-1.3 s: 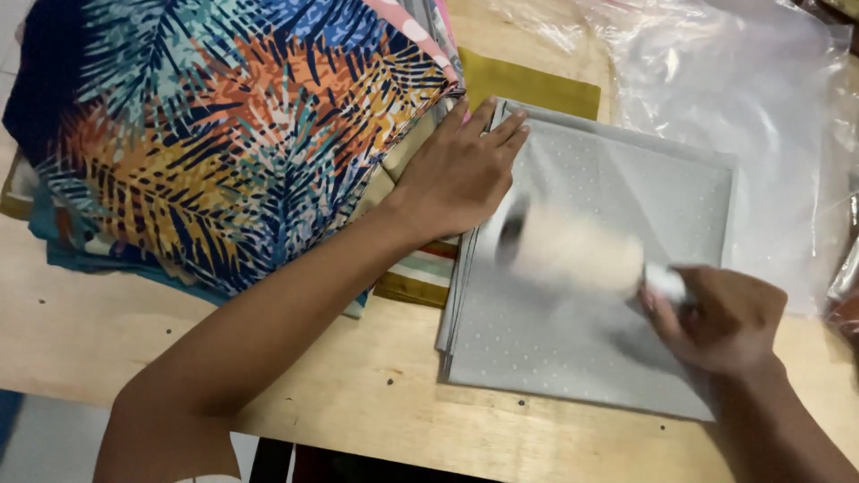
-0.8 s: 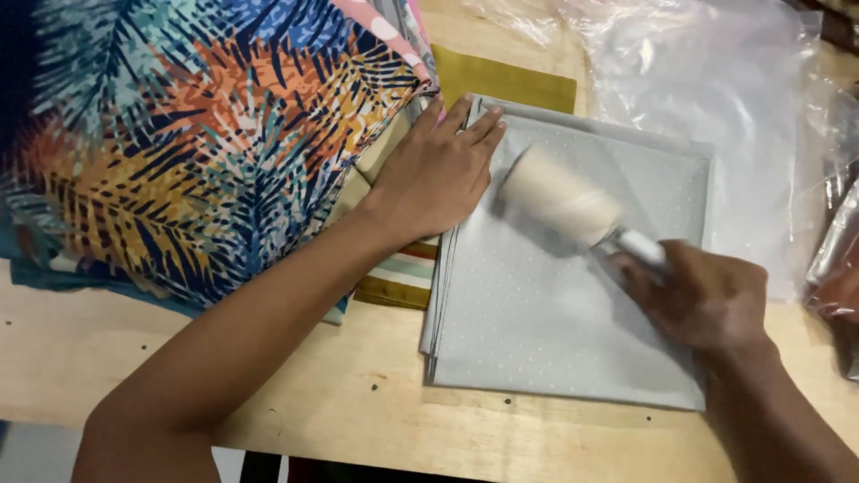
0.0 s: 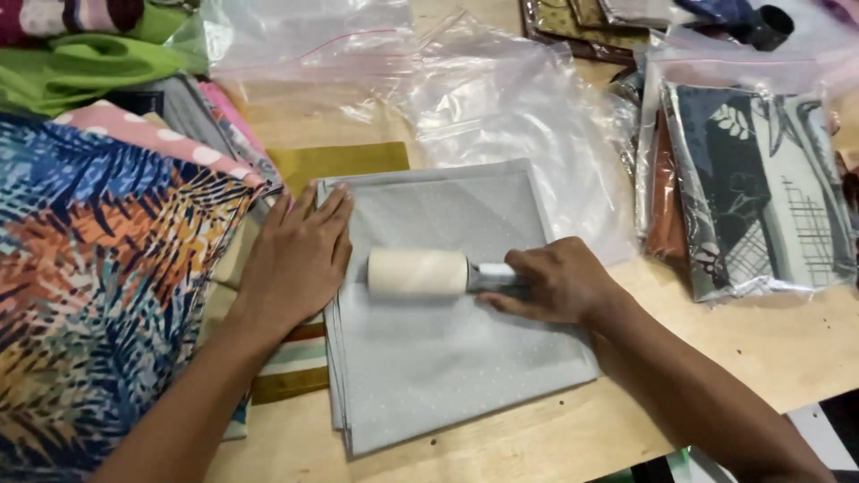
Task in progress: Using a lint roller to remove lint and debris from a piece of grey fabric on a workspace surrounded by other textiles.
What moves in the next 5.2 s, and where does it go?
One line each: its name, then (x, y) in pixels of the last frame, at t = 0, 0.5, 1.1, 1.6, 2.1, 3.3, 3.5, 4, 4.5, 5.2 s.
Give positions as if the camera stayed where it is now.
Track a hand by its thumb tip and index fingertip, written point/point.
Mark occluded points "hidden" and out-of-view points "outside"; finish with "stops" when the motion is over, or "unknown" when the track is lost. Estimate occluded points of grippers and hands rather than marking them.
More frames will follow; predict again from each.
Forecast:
lint roller: (436, 274) (448, 343) (456, 362) (464, 393) (445, 249) (433, 227) (426, 139) (427, 199) (507, 228) (532, 199)
left hand: (344, 233)/(351, 199) (345, 233)/(354, 199) (342, 230)/(352, 196) (342, 230)/(353, 194) (343, 231)/(353, 196) (510, 425)/(550, 409) (503, 391)/(534, 380) (494, 391)/(530, 383) (553, 468)/(591, 381) (569, 418)/(614, 393)
right hand: (490, 300)/(521, 286) (509, 287)/(515, 283) (502, 296)/(505, 283) (497, 312)/(498, 296) (509, 285)/(519, 267) (480, 231)/(474, 207) (467, 163)/(476, 157) (463, 179)/(479, 190) (565, 241)/(558, 213) (581, 205)/(584, 224)

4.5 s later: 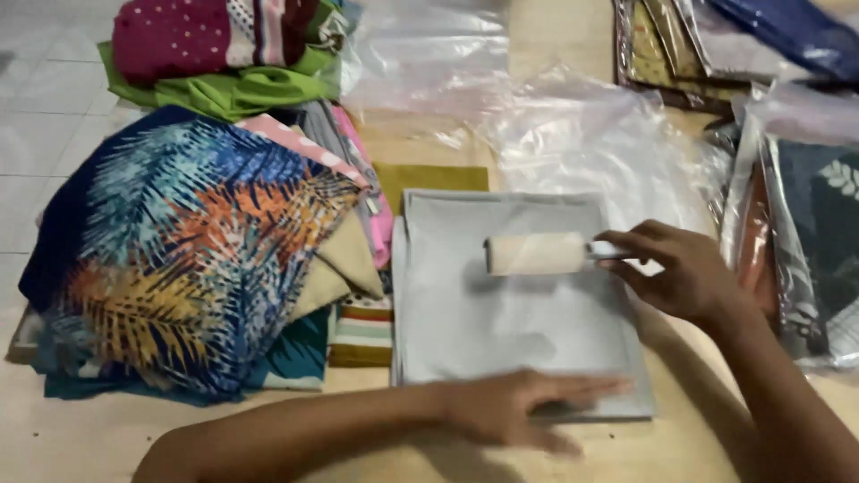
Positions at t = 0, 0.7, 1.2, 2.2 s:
lint roller: (552, 254) (580, 230) (581, 270) (592, 292)
left hand: (563, 465)/(617, 399) (603, 445)/(652, 426) (580, 445)/(625, 430) (616, 475)/(658, 442)
right hand: (609, 270)/(602, 242) (628, 237)/(633, 257) (640, 264)/(639, 288) (668, 265)/(667, 278)

